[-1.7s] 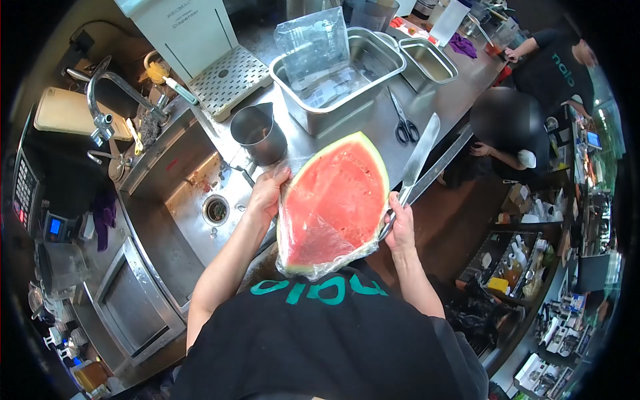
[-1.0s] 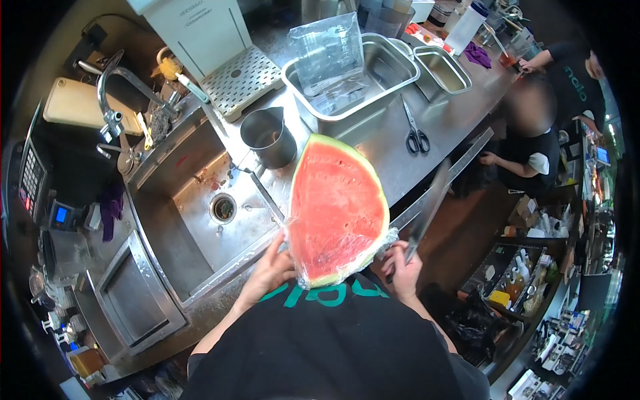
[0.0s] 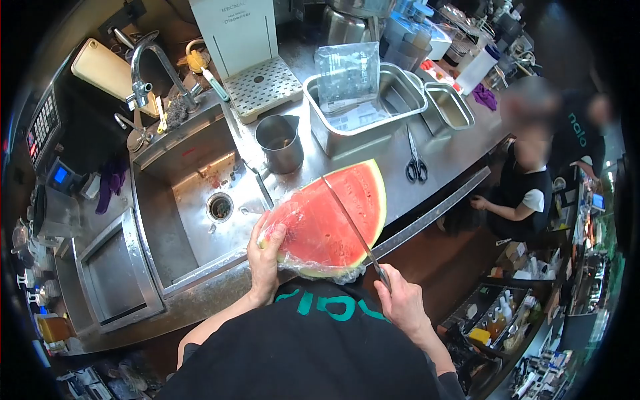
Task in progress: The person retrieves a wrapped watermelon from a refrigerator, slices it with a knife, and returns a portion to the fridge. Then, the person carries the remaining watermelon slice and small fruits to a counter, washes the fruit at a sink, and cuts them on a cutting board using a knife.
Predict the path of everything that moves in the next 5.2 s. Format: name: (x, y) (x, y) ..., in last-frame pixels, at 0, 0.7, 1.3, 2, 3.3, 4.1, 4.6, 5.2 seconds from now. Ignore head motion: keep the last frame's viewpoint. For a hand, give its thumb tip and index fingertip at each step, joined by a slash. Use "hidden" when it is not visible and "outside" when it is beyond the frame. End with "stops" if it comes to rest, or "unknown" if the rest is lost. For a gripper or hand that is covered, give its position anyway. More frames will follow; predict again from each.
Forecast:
large watermelon piece in plastic wrap: (328, 220) (329, 220) (328, 220) (327, 221) (324, 207) (329, 212) stops
steel kitchen knife: (360, 238) (356, 235) (352, 233) (350, 232) (344, 220) (357, 229) (345, 221) (355, 227)
clear plastic wrap: (305, 252) (307, 251) (303, 253) (301, 251) (300, 234) (292, 224) (297, 236) (304, 242)
left hand: (281, 226)/(271, 212) (285, 221)/(270, 208) (286, 219)/(270, 207) (285, 218)/(270, 206) (281, 211)/(266, 199) (282, 238)/(277, 201) (283, 248)/(283, 206) (288, 255)/(280, 200)
right hand: (378, 284)/(383, 267) (378, 280)/(380, 264) (376, 278)/(378, 264) (375, 277)/(378, 262) (368, 244)/(375, 233) (377, 256)/(385, 259) (372, 258)/(383, 264) (371, 262)/(377, 265)

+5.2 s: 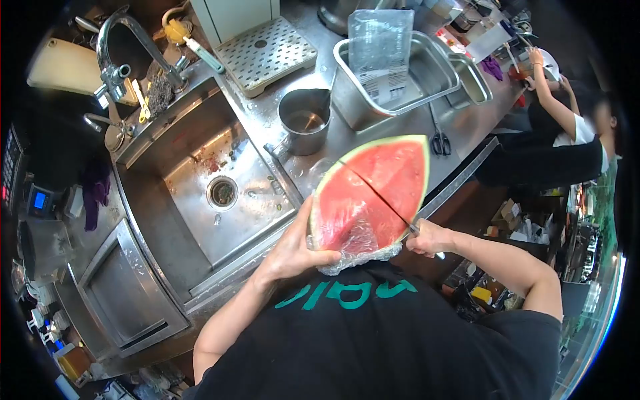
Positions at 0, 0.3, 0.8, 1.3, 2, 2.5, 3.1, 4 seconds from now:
large watermelon piece in plastic wrap: (368, 200) (374, 189) (372, 178) (378, 180) (384, 197) (378, 187) (375, 187) (372, 188)
steel kitchen knife: (392, 211) (398, 212) (396, 219) (394, 222) (410, 219) (408, 221) (402, 208) (434, 206)
clear plastic wrap: (355, 242) (355, 232) (370, 228) (367, 229) (363, 244) (382, 235) (369, 234) (355, 223)
left hand: (341, 260)/(317, 193) (346, 245)/(294, 186) (358, 239)/(319, 174) (361, 238)/(327, 171) (360, 229)/(317, 192) (369, 243)/(323, 181) (364, 228)/(316, 185) (383, 233)/(373, 220)
right hand: (411, 247)/(417, 250) (414, 246)/(421, 245) (414, 232)/(426, 236) (410, 237)/(405, 239) (430, 241)/(432, 233) (427, 227)/(436, 231) (422, 222)/(429, 222) (439, 237)/(449, 242)

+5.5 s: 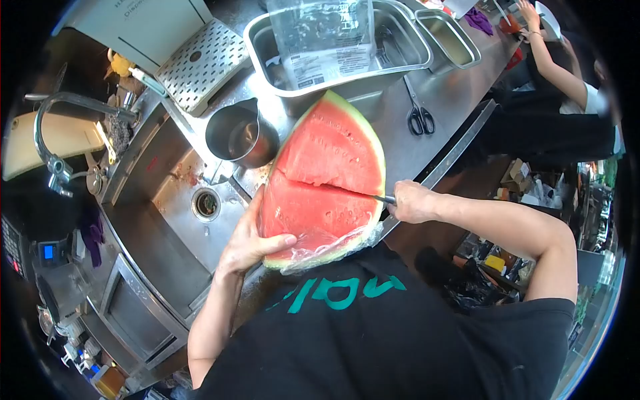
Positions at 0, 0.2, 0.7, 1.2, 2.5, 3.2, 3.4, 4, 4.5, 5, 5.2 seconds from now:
large watermelon piece in plastic wrap: (323, 190) (321, 195) (311, 223) (313, 223) (308, 229) (312, 228) (312, 228) (312, 228) (312, 228) (325, 238) (318, 230)
steel kitchen knife: (365, 195) (365, 197) (361, 196) (369, 167) (379, 49) (403, 46) stops
clear plastic wrap: (325, 248) (320, 254) (313, 262) (317, 262) (306, 272) (296, 299) (310, 309) (317, 220) (325, 220) (346, 244) (349, 231)
left hand: (297, 241)/(273, 182) (292, 244)/(271, 187) (295, 262)/(265, 194) (285, 252)/(260, 205) (279, 287)/(252, 253) (276, 297)/(270, 296) (307, 316)/(293, 302) (245, 195)/(245, 187) (207, 227)/(206, 223) (321, 235)/(306, 191) (313, 241)/(293, 197)
right hand: (393, 208)/(407, 209) (394, 218)/(411, 219) (393, 243)/(410, 239) (401, 206)/(414, 201) (411, 43)/(398, 36) (311, 308)/(311, 306) (320, 325)/(324, 321) (396, 174)/(399, 174) (379, 196)/(381, 197) (413, 218)/(424, 210) (405, 238)/(395, 238)

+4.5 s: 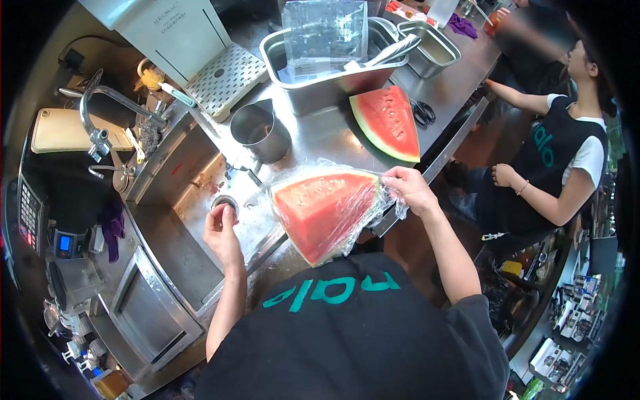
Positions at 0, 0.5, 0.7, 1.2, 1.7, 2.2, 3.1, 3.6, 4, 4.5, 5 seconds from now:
large watermelon piece in plastic wrap: (322, 212) (335, 219) (329, 214) (341, 249) (386, 324) (383, 389) hidden hidden hidden hidden (424, 333)
clear plastic wrap: (335, 205) (354, 219) (356, 209) (353, 251) (417, 322) outside hidden hidden hidden hidden (428, 334)
steel refrigerator door: hidden hidden hidden (437, 352) (437, 352) (437, 352) (437, 352) (440, 355) (434, 343) (448, 315) (456, 321)
left hand: (228, 207)/(228, 205) (330, 204)/(316, 174) (323, 212)/(306, 181) (350, 231)/(342, 219) (428, 331)/(422, 316) outside/(409, 394) outside (435, 393)/(426, 395) (430, 373)/(423, 368) (447, 332)/(464, 324) (446, 338)/(460, 322)
right hand: (382, 180)/(384, 182) (415, 195)/(424, 188) (410, 216)/(401, 218) (410, 265)/(400, 258) (431, 341)/(409, 340) outside unknown

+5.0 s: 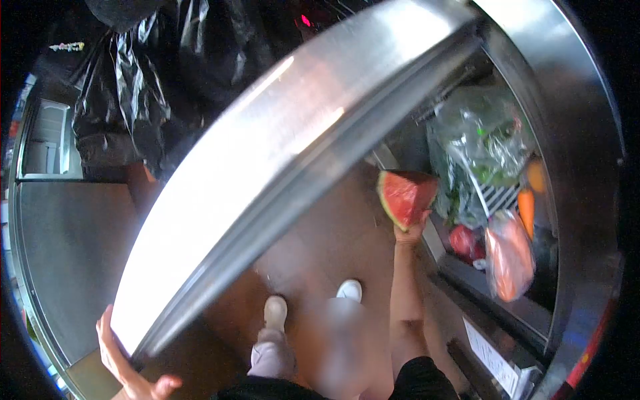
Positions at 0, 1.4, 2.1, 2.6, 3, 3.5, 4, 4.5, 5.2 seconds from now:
steel refrigerator door: (290, 180) (454, 307) hidden hidden hidden hidden hidden hidden hidden
right hand: (430, 209)/(417, 194) outside/(351, 383) (57, 355)/(59, 341) unknown

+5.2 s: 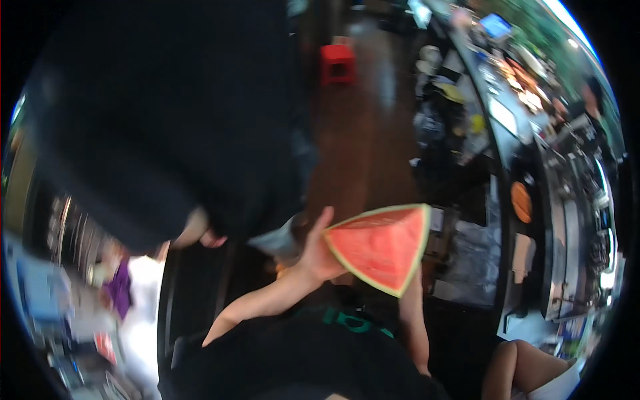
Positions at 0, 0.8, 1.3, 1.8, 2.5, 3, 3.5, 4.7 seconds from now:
small watermelon wedge: (384, 246) (418, 17) outside outside outside outside outside outside
left hand: (326, 208)/(370, 219) (384, 20)/(395, 26) outside/(361, 2) outside outside outside outside outside
right hand: (409, 235)/(393, 233) (420, 92)/(418, 96) outside outside outside outside outside outside

